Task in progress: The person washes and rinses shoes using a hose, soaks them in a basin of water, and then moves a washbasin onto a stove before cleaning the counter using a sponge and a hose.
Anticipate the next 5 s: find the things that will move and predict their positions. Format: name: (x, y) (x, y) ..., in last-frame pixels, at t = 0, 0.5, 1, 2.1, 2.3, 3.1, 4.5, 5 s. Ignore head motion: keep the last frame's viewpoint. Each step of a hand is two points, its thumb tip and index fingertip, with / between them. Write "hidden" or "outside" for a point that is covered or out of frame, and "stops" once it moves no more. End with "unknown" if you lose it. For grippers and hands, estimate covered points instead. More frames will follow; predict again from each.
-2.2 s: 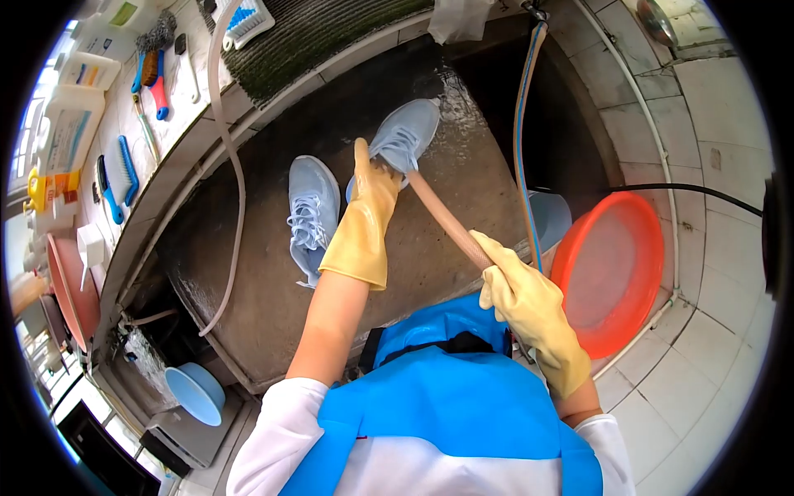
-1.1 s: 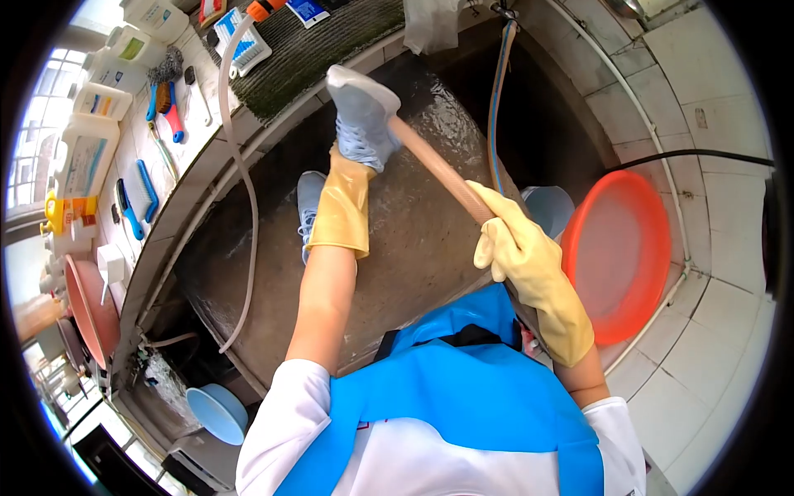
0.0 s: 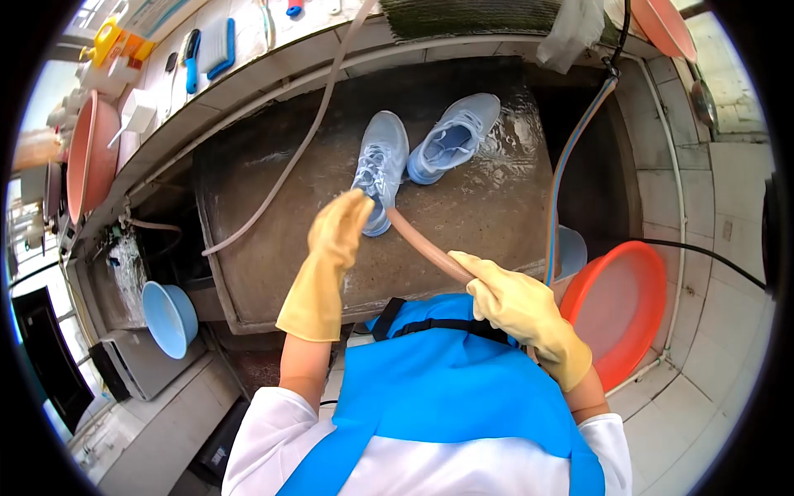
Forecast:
light blue sneaker with white sole: (380, 166) (381, 158) (380, 158) (388, 165) (380, 161) (338, 102) (415, 99) (415, 99)
pinkish rubber hose with blue stripe: (457, 269) (463, 265) (469, 244) (446, 235) (452, 224) (465, 213) (489, 233) (505, 208)
left hand: (356, 203)/(355, 191) (379, 188)/(374, 182) (342, 181)/(361, 173) (413, 170)/(400, 167) (388, 166)/(389, 160) (383, 99)/(373, 98) (319, 153)/(317, 138) (362, 171)/(363, 166)
right hand: (480, 284)/(466, 257) (484, 278)/(467, 254) (486, 263)/(468, 241) (461, 255)/(447, 230) (469, 242)/(454, 219) (479, 231)/(466, 195) (490, 254)/(492, 220) (507, 236)/(508, 213)

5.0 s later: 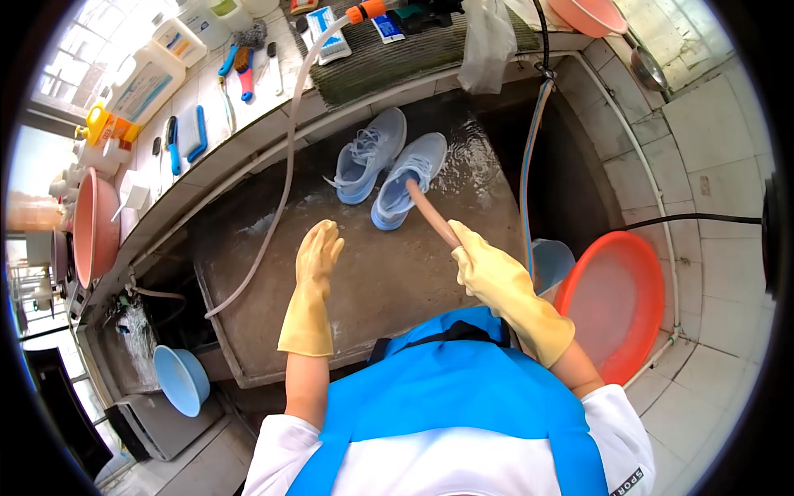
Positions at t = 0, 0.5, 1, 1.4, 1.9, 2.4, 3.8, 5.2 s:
light blue sneaker with white sole: (411, 177) (411, 177) (411, 177) (411, 177) (412, 173) (381, 165) (446, 162) (433, 177)
light blue sneaker with white sole: (370, 154) (370, 154) (370, 154) (370, 154) (372, 147) (351, 131) (479, 137) (498, 180)
pinkish rubber hose with blue stripe: (448, 234) (464, 233) (509, 247) stops
left hand: (324, 226)/(327, 222) (427, 224)/(439, 229) (389, 244)/(395, 242) (395, 202)/(364, 174) (379, 175)/(378, 168) (340, 156)/(347, 148) (453, 157)/(448, 151) (418, 177)/(424, 185)
right hand: (455, 259)/(456, 238) (475, 248)/(475, 222) (556, 100)/(554, 109) (575, 77)/(564, 93) (574, 76)/(562, 85) (539, 150)/(527, 153) (476, 164)/(480, 162) (508, 194)/(508, 192)

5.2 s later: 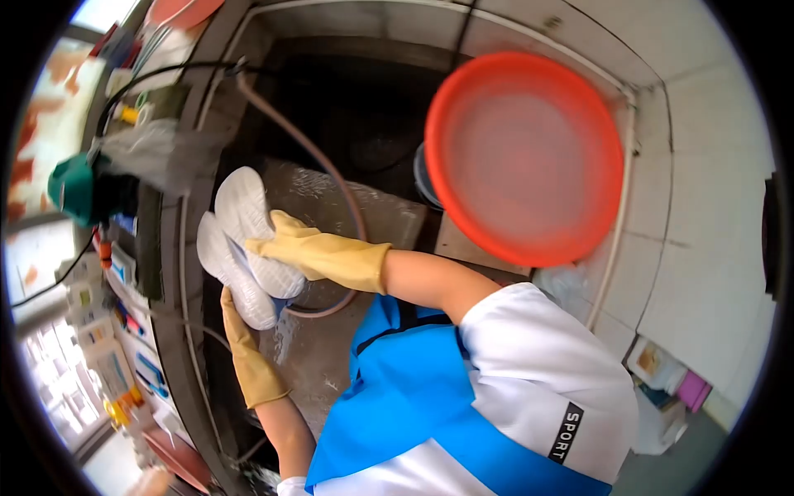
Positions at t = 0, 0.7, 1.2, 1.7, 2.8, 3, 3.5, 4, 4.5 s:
light blue sneaker with white sole: (233, 269) (472, 149) (510, 139) (510, 139) (510, 139) (508, 137) (504, 138) (495, 150) (486, 148)
light blue sneaker with white sole: (254, 227) (532, 155) (550, 162) (554, 158) (547, 177) (556, 160) stops
left hand: (224, 284)/(244, 271) (483, 166)/(471, 157) (472, 154)/(452, 133) (290, 299)/(284, 286) (321, 329)/(313, 317) (320, 330)/(311, 317) (326, 343)/(316, 330) (337, 344)/(326, 333) (338, 342)/(327, 331)
right hand: (251, 246)/(277, 216) (543, 163)/(537, 154) (561, 167)/(578, 158) (533, 174)/(562, 166) (547, 150)/(561, 138) (511, 142)/(518, 128) (506, 143)/(516, 135) (502, 166)/(517, 150) (490, 160)/(510, 134)

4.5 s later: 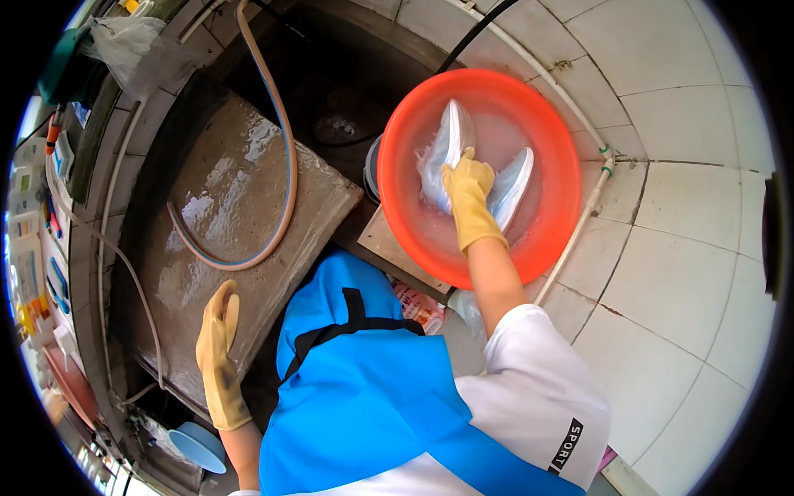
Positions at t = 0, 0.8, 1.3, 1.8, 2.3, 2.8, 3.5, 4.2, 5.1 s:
light blue sneaker with white sole: (510, 190) (499, 191) (503, 195) (484, 156) (494, 157) (479, 188) (485, 181) stops
left hand: (234, 301)/(228, 286) (232, 301)/(226, 285) (237, 301)/(229, 285) (239, 289)/(233, 272) (241, 301)/(235, 285) (242, 306)/(235, 291) (234, 277)/(222, 261) (208, 247)/(184, 234) (188, 215)/(176, 181)
right hand: (445, 167)/(475, 150) (497, 206)/(519, 204) (506, 217)/(518, 211) (483, 182)/(497, 173) (502, 167)/(523, 147) (476, 209)/(505, 181) (488, 192)/(525, 172) (315, 60)/(325, 32) (284, 140)/(299, 118)

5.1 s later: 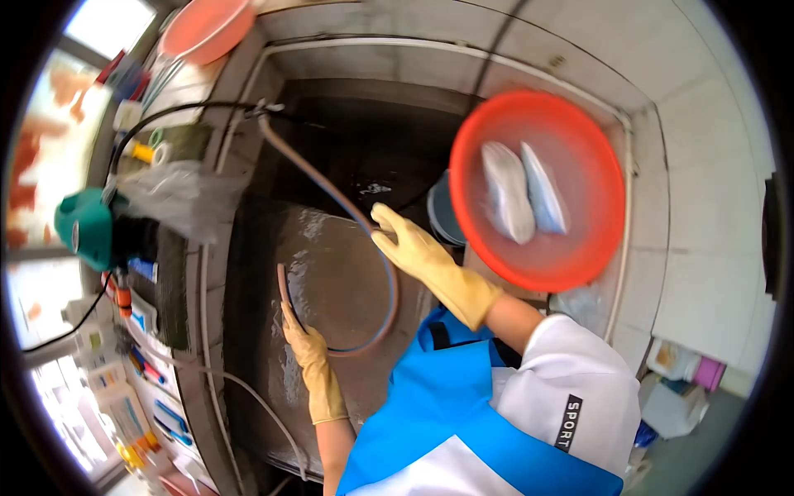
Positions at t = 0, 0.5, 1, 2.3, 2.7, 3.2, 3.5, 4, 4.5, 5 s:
pinkish rubber hose with blue stripe: (392, 279) (400, 236) (414, 251) (439, 280) (450, 278) (451, 279) (441, 266) (442, 262) (417, 240) (427, 254)
left hand: (301, 325)/(279, 301) (430, 270)/(459, 241) (471, 278)/(500, 244) (499, 314)/(534, 289) (507, 311)/(541, 287) (518, 303)/(546, 281) (535, 272)/(553, 248) (537, 273)/(557, 255) (492, 259)/(514, 222) (464, 301)/(495, 268)
right hand: (379, 235)/(380, 211) (556, 264)/(568, 247) (577, 272)/(573, 259) (561, 207)/(543, 202) (541, 214)/(539, 201) (540, 259)/(539, 239) (570, 255)/(578, 237) stops

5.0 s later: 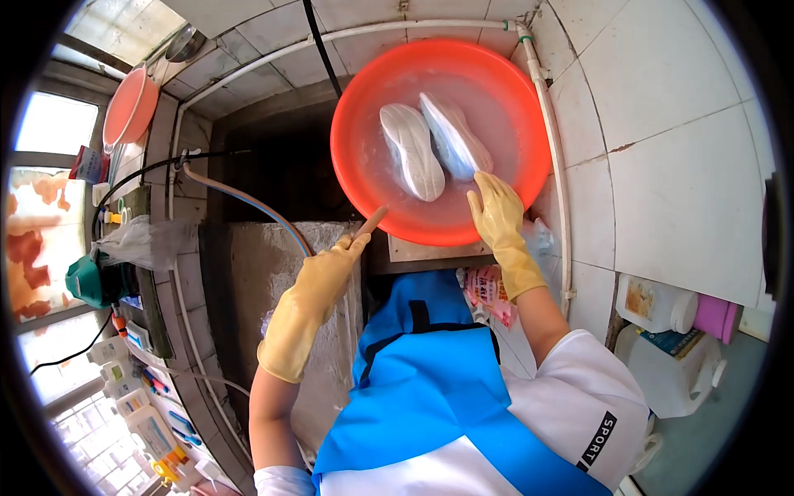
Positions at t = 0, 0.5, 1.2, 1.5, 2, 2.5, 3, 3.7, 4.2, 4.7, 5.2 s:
pinkish rubber hose with blue stripe: (298, 236) (303, 243) (313, 254) (307, 249) stops
left hand: (335, 271)/(364, 232) (355, 275)/(379, 249) (394, 273)/(429, 249) (366, 261)/(397, 229) (367, 267)/(386, 240) stops

